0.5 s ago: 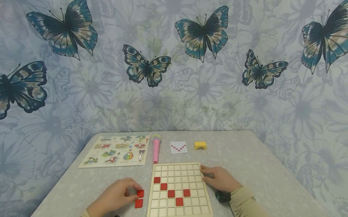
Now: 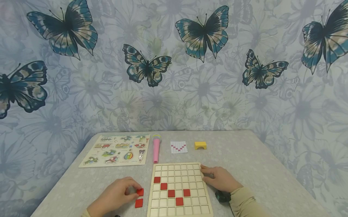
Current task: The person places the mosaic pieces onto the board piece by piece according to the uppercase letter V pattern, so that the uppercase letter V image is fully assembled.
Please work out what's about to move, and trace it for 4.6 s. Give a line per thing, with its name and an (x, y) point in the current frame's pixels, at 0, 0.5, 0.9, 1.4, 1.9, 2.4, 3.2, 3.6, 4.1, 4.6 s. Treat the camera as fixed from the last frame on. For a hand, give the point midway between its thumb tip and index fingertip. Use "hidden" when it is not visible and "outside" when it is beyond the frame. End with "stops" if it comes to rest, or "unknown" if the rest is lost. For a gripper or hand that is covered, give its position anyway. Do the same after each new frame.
red square mosaic tile: (140, 192) (142, 189) (144, 188) (150, 187) (170, 184) (190, 185) stops
left hand: (136, 194) (138, 191) (139, 189) (145, 187) (165, 185) (185, 185) (189, 186) (189, 186) (182, 178) (138, 188)

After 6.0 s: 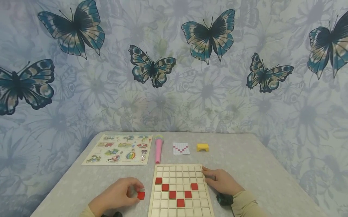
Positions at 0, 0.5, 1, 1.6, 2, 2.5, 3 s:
red square mosaic tile: (141, 195) (142, 195) (142, 192) (153, 188) (178, 183) (198, 179) (202, 180)
left hand: (138, 194) (138, 194) (138, 192) (149, 189) (174, 183) (194, 180) (197, 181)

